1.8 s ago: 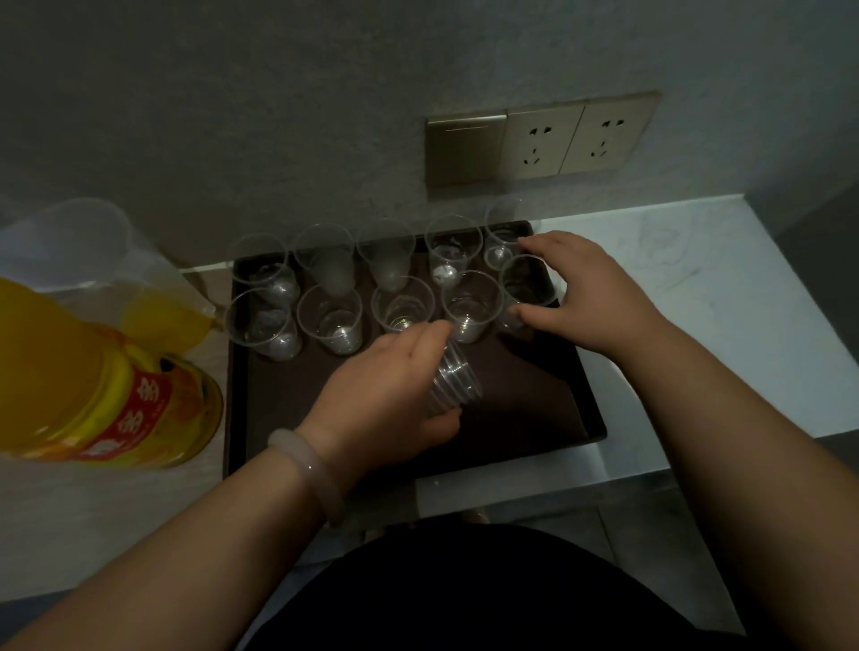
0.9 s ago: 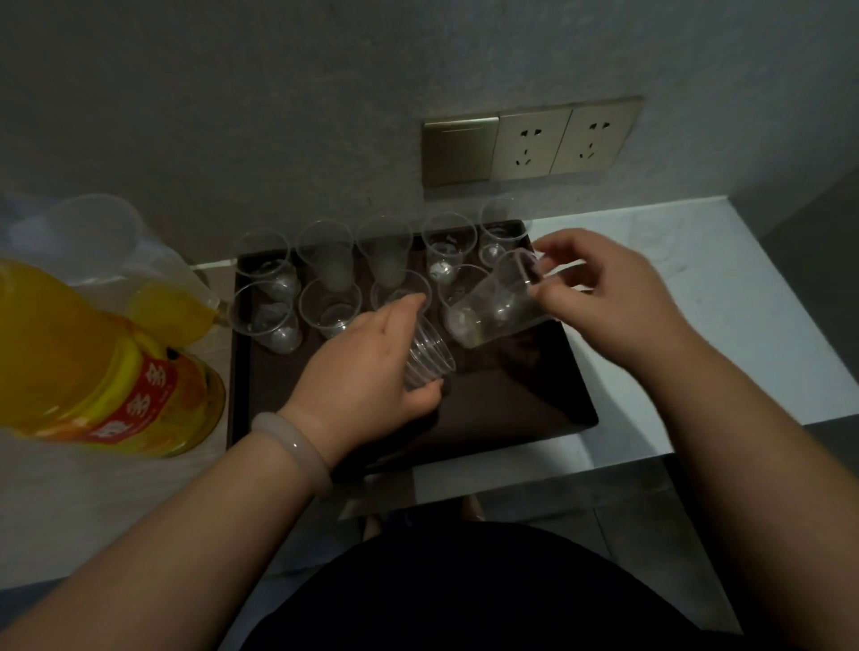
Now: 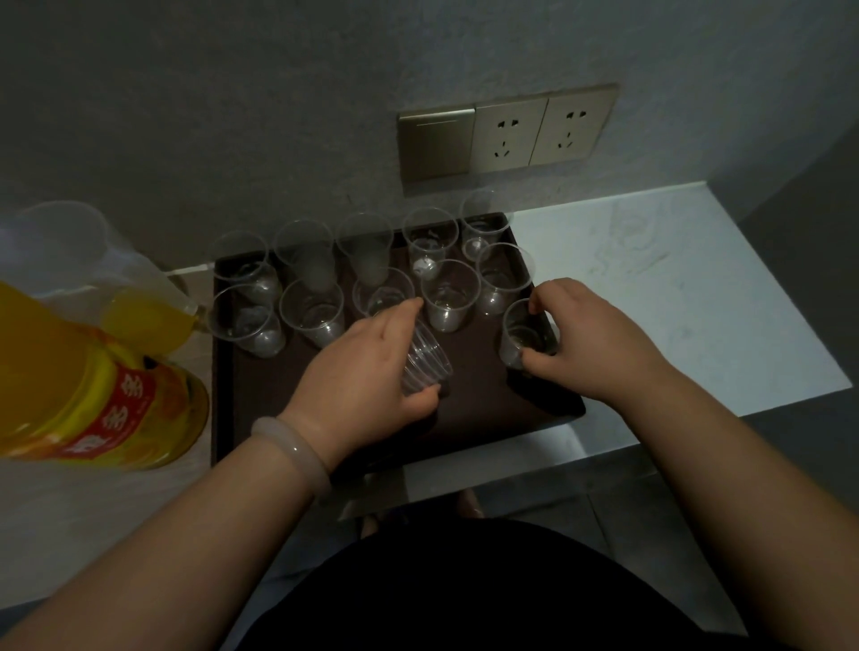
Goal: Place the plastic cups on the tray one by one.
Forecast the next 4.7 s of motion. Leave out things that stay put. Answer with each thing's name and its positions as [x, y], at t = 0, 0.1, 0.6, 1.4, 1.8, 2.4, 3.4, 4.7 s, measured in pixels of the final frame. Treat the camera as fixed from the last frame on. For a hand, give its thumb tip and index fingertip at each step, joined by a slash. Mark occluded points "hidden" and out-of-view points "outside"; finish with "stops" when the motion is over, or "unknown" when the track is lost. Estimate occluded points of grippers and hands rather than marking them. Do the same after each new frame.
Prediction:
stack of clear plastic cups: [419, 358] [419, 358] [413, 362] [374, 362] stops
clear plastic cup: [526, 336] [526, 336] [518, 336] [501, 338] stops
clear plastic cup: hidden hidden hidden [412, 312] [451, 352] [458, 359] [437, 344] [437, 344]
left hand: [447, 382]/[425, 279] [446, 383]/[424, 279] [441, 390]/[416, 285] [404, 381]/[383, 279] [397, 388]/[375, 283] [402, 392]/[380, 288] [394, 390]/[371, 284] [399, 381]/[373, 281]
right hand: [520, 348]/[532, 316] [520, 348]/[532, 313] [442, 341]/[458, 297] [432, 297]/[453, 258] [447, 372]/[455, 295] [452, 384]/[453, 315] [432, 295]/[450, 266] [494, 288]/[501, 218]

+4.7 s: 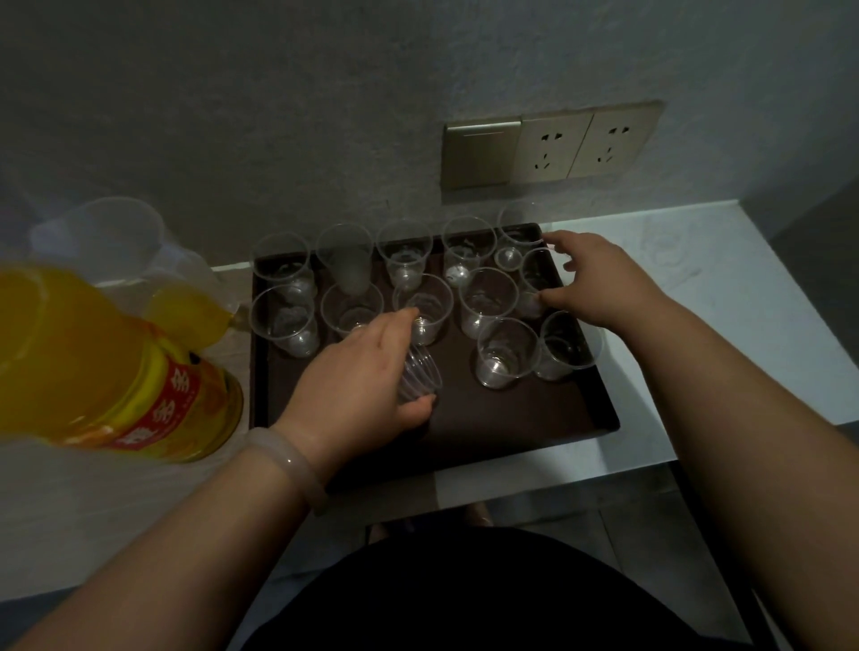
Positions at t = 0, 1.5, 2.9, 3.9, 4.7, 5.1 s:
stack of clear plastic cups: [415, 373] [383, 369] [373, 360] [353, 373] [324, 363] [304, 374]
clear plastic cup: [486, 301] [467, 290] [484, 291] stops
left hand: [444, 388]/[421, 288] [408, 392]/[386, 296] [405, 381]/[385, 280] [384, 387]/[357, 281] [356, 401]/[333, 304] [341, 414]/[317, 306]
right hand: [533, 299]/[542, 229] [428, 294]/[439, 235] [375, 364]/[388, 320] [418, 386]/[429, 322] [322, 368]/[342, 313] [313, 375]/[316, 327]

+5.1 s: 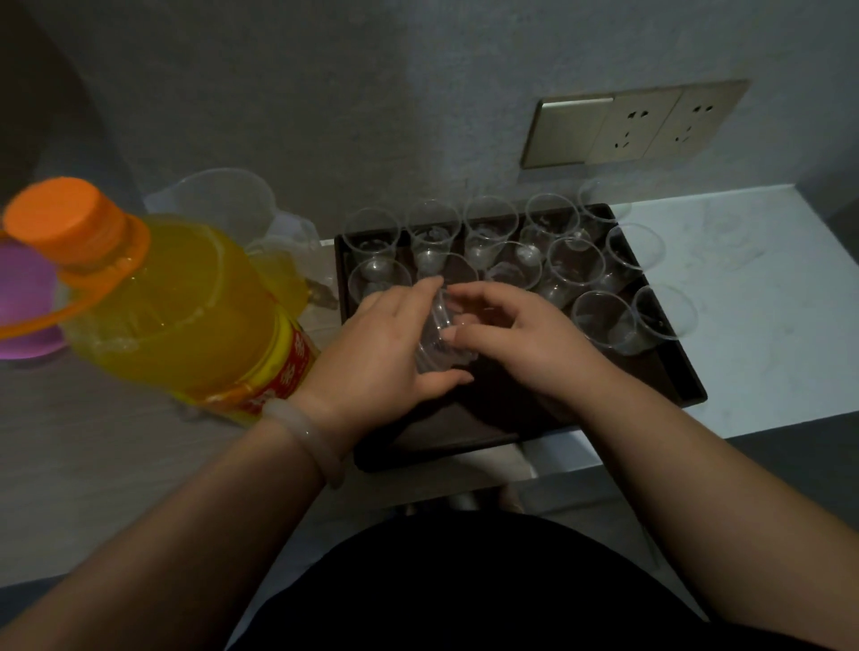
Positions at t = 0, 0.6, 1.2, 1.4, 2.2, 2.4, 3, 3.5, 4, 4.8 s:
stack of clear plastic cups: [429, 337] [425, 354] [420, 366] [416, 361] [417, 362] [414, 364] [388, 386] [365, 409] [346, 440] [351, 439]
clear plastic cup: [450, 329] [484, 295] [471, 333] [473, 330] [462, 335] stops
clear plastic cup: hidden hidden hidden hidden hidden hidden [380, 328] [348, 326] [327, 361] [292, 365]
left hand: [469, 374]/[438, 272] [461, 373]/[425, 288] [453, 386]/[418, 301] [447, 382]/[414, 298] [451, 384]/[412, 293] [448, 392]/[408, 289] [426, 407]/[397, 321] [401, 432]/[369, 355] [372, 480]/[372, 387] [376, 481]/[371, 371]
right hand: [443, 336]/[441, 290] [498, 297]/[498, 233] [466, 362]/[454, 290] [467, 361]/[460, 297] [453, 336]/[461, 291] [440, 326]/[450, 286] [445, 303]/[462, 249] [396, 332]/[417, 255] [375, 384]/[370, 304] [366, 361]/[383, 331]

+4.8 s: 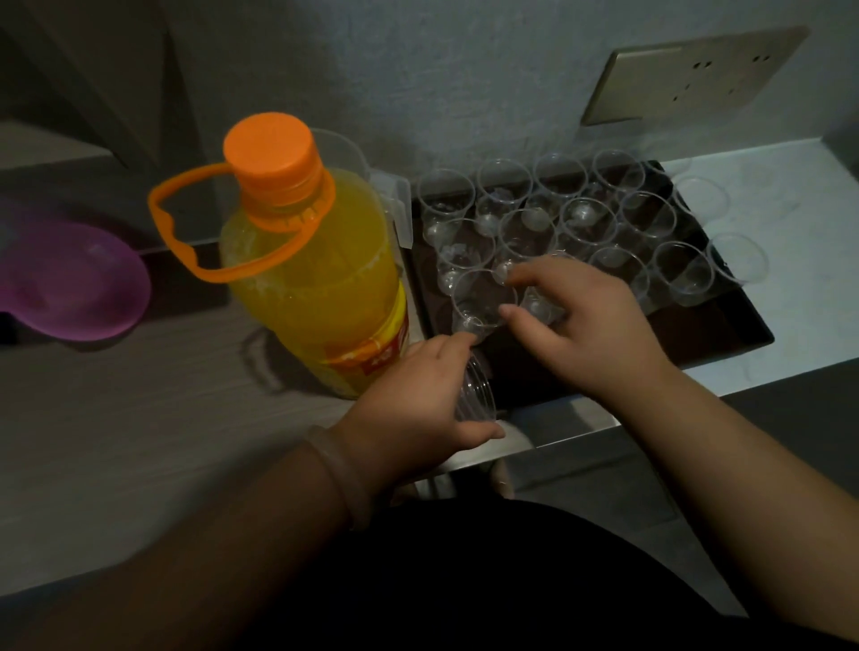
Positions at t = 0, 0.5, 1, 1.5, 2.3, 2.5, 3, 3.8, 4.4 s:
stack of clear plastic cups: [472, 391] [475, 384] [465, 392] [454, 397] [469, 388] [508, 345] [560, 305] [550, 267] [555, 251]
clear plastic cup: hidden hidden [535, 353] [499, 367] [508, 360] stops
clear plastic cup: hidden hidden hidden hidden hidden hidden hidden [689, 254] [621, 331]
left hand: [507, 426]/[481, 325] [517, 424]/[487, 361] [507, 425]/[473, 343] [498, 426]/[459, 354] [528, 428]/[484, 346] [567, 387]/[518, 282] [602, 350]/[583, 228] [590, 302]/[556, 201] [611, 281]/[553, 180]
right hand: [501, 309]/[502, 282] [483, 376]/[477, 367] [559, 351]/[547, 292] [490, 393]/[493, 339] [514, 362]/[513, 329] [550, 319]/[534, 286] [586, 297]/[562, 259] [734, 235]/[717, 190] [603, 359]/[596, 289]

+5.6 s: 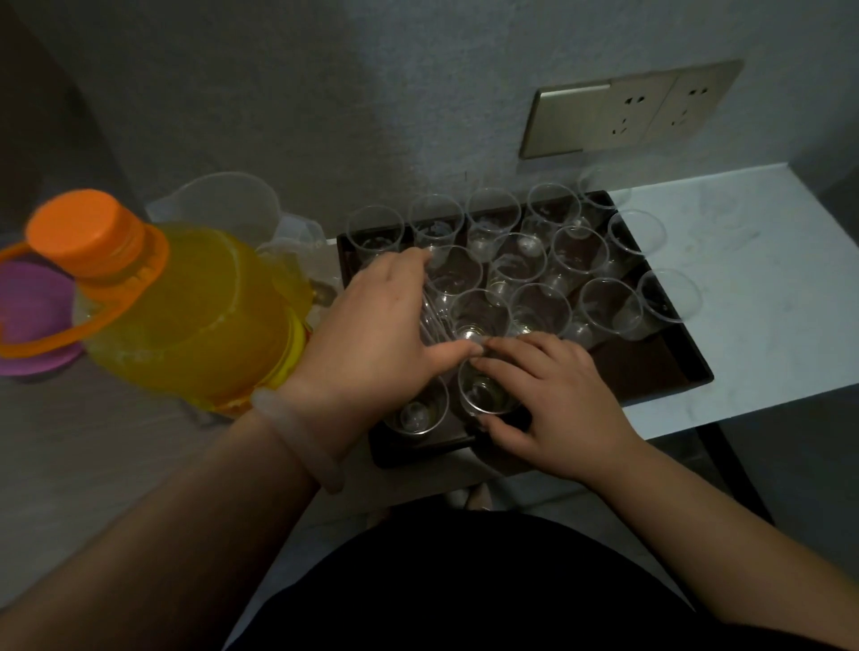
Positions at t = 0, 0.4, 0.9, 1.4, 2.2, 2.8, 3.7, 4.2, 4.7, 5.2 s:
stack of clear plastic cups: [432, 313] [425, 304] [411, 297] [416, 302] [414, 299] [416, 303] [463, 311] [504, 289] [465, 285] [499, 271]
clear plastic cup: hidden hidden hidden hidden hidden hidden hidden [520, 281] [550, 256] [606, 355]
left hand: [484, 344]/[433, 237] [474, 336]/[427, 237] [460, 329]/[402, 231] [461, 334]/[404, 235] [458, 329]/[402, 231] [459, 334]/[402, 233] [510, 339]/[458, 230] [547, 333]/[514, 224] [501, 322]/[470, 214] [544, 303]/[497, 198]
right hand: [485, 417]/[477, 361] [481, 402]/[481, 349] [436, 291]/[459, 218] [432, 288]/[453, 222] [442, 327]/[459, 254] [440, 337]/[465, 273] [500, 256]/[507, 233] [526, 276]/[529, 234] [581, 239]/[600, 188] [601, 379]/[600, 298]

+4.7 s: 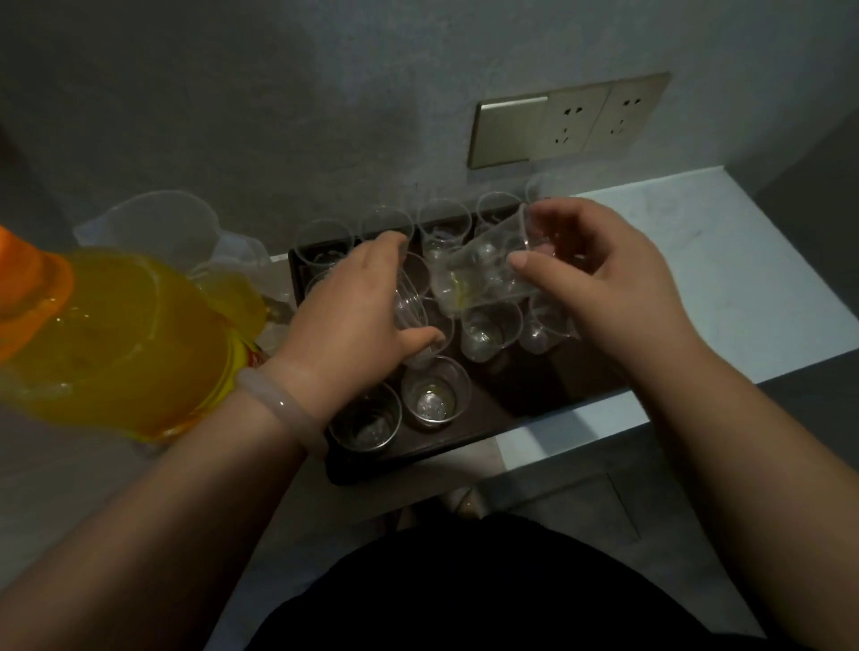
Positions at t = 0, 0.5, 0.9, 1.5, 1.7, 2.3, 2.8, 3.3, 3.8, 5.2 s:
stack of clear plastic cups: [408, 298] [440, 283] [457, 289] [451, 284] [450, 284] [454, 288] [501, 282] [486, 263] [523, 276] [628, 265]
clear plastic cup: [487, 267] [547, 361] [517, 372] [504, 373] [500, 373] [508, 376] stops
clear plastic cup: hidden hidden hidden hidden hidden hidden hidden [665, 271] [615, 352] [637, 357]
left hand: [446, 334]/[410, 227] [486, 313]/[435, 211] [509, 318]/[448, 215] [501, 310]/[443, 208] [501, 312]/[441, 210] [500, 323]/[450, 215] [545, 324]/[508, 220] [531, 294]/[480, 188] [569, 307]/[519, 197] [664, 302]/[642, 145]
right hand: [512, 250]/[529, 200] [542, 386]/[541, 306] [511, 407]/[505, 341] [507, 413]/[495, 355] [510, 411]/[499, 368] [513, 384]/[506, 340] [505, 292]/[511, 238] [683, 261]/[667, 210] [592, 381]/[590, 309] [637, 279]/[638, 200]

